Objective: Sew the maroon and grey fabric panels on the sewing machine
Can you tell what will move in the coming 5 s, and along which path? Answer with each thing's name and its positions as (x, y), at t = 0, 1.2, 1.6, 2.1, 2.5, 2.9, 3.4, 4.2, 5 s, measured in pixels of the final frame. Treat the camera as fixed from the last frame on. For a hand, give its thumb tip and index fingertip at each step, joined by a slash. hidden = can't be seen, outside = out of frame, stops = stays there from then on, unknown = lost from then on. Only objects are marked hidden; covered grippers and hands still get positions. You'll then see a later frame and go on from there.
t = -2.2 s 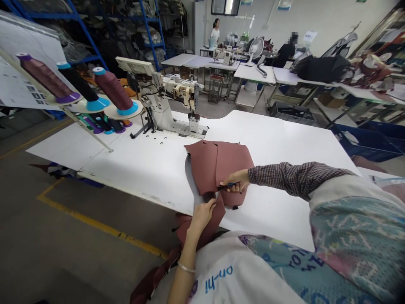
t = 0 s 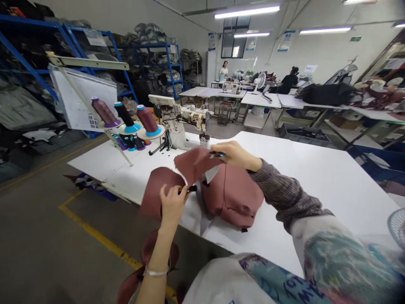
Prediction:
blue thread snips: (216, 155) (235, 208) (222, 214) (183, 162) (265, 156) (223, 212) (219, 211) (178, 172) (243, 191)
maroon and grey fabric panel: (197, 164) (235, 178) (232, 181) (232, 181) (232, 181) hidden hidden hidden hidden
maroon and grey fabric panel: (159, 191) (212, 209) (206, 210) (151, 178) (232, 159) (228, 179) (228, 179) (228, 179) hidden
maroon and grey fabric panel: hidden hidden hidden hidden (207, 244) (209, 244) (215, 244) (171, 192) (214, 180)
maroon and grey fabric panel: hidden hidden hidden hidden hidden hidden hidden (164, 234) (232, 227)
left hand: (190, 192)/(188, 187) (232, 214)/(225, 204) (211, 232)/(213, 228) unknown
right hand: (218, 155)/(215, 157) (231, 207)/(243, 213) (215, 218)/(221, 218) (169, 174)/(183, 164) (257, 156)/(266, 157) (220, 205)/(225, 218) (212, 207)/(221, 214) (177, 185)/(181, 180) (238, 188)/(250, 196)

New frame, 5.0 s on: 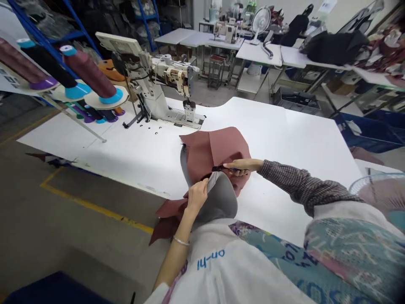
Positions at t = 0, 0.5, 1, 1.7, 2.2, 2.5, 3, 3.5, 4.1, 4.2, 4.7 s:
blue thread snips: (228, 168) (219, 169) (155, 181) (266, 141) (229, 179) (225, 180) (220, 182) (166, 195) (274, 112) (270, 138) (211, 178)
maroon and grey fabric panel: (216, 198) (217, 198) (178, 204) (233, 139) (229, 152) (229, 152) (229, 152) (229, 152) (229, 152) hidden hidden
maroon and grey fabric panel: (170, 218) (170, 218) (170, 218) (171, 197) (180, 207) (180, 205) (181, 205) (169, 213) (229, 129) (227, 150) (227, 150)
maroon and grey fabric panel: hidden hidden hidden hidden hidden hidden hidden hidden (174, 204) (178, 211) (188, 203)
left hand: (204, 184)/(208, 179) (204, 186)/(208, 180) (172, 215)/(172, 208) (207, 181)/(207, 174) (204, 191)/(204, 183) (204, 194)/(205, 185) (203, 197)/(206, 187) (171, 216)/(177, 202) (197, 177)/(197, 180) (207, 175)/(205, 178) (204, 178)/(204, 182)
right hand: (222, 166)/(234, 173) (216, 166)/(227, 171) (153, 200)/(162, 187) (258, 147)/(263, 147) (226, 172)/(233, 184) (219, 177)/(231, 184) (211, 179)/(224, 183) (157, 203)/(174, 196) (251, 118)/(266, 122) (258, 137)/(268, 142) (209, 172)/(214, 182)

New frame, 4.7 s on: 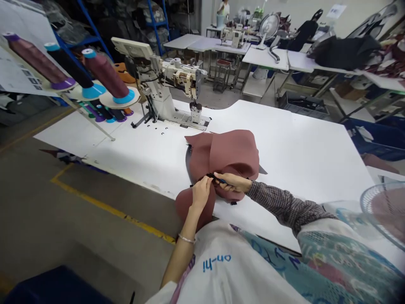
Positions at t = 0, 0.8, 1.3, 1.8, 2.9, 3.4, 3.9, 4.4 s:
blue thread snips: (218, 180) (154, 174) (291, 117) (235, 175) (169, 187) (297, 123) (240, 179) (235, 180)
maroon and grey fabric panel: (192, 204) (160, 183) (248, 140) (239, 151) (239, 151) hidden hidden hidden
maroon and grey fabric panel: hidden hidden (179, 201) (186, 198) (175, 204) (247, 130) (240, 152) (240, 152)
maroon and grey fabric panel: hidden hidden hidden hidden hidden (169, 205) (189, 201) (183, 206)
left hand: (210, 180)/(210, 183) (188, 216)/(184, 213) (212, 175)/(210, 174) (219, 179)/(219, 174) (202, 218)/(209, 212) (210, 178)/(213, 171) (217, 184)/(219, 178) (216, 188)/(218, 181)
right hand: (216, 173)/(221, 184) (145, 190)/(160, 178) (276, 124)/(288, 126) (231, 169)/(240, 181) (161, 201)/(179, 190) (284, 124)/(294, 130) (235, 171)/(243, 185) (226, 175)/(239, 183)

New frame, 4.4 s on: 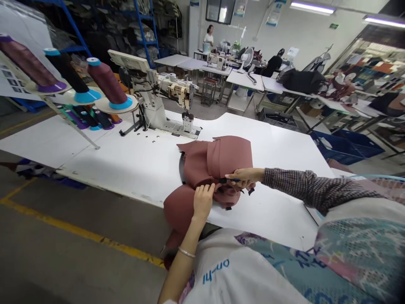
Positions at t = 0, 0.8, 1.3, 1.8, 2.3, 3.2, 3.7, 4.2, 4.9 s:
blue thread snips: (230, 180) (187, 204) (204, 199) (218, 194) (230, 191) (190, 180) hidden hidden (236, 166)
maroon and grey fabric panel: (181, 209) (172, 218) (224, 137) (279, 156) stops
maroon and grey fabric panel: hidden hidden (163, 221) (181, 193) (181, 193) (178, 185) (179, 183) (213, 164) (237, 150)
maroon and grey fabric panel: hidden hidden hidden (200, 218) (200, 218) hidden hidden (186, 188) (190, 190)
left hand: (211, 190)/(214, 183) (203, 230)/(213, 219) (202, 189)/(191, 180) (218, 180)/(216, 180) (215, 179)/(214, 179) (200, 205)/(209, 198) (214, 211)/(222, 200) (211, 174)/(212, 164) (214, 176)/(220, 169)
right hand: (222, 176)/(234, 183) (173, 211)/(186, 208) (218, 111)/(236, 113) unknown

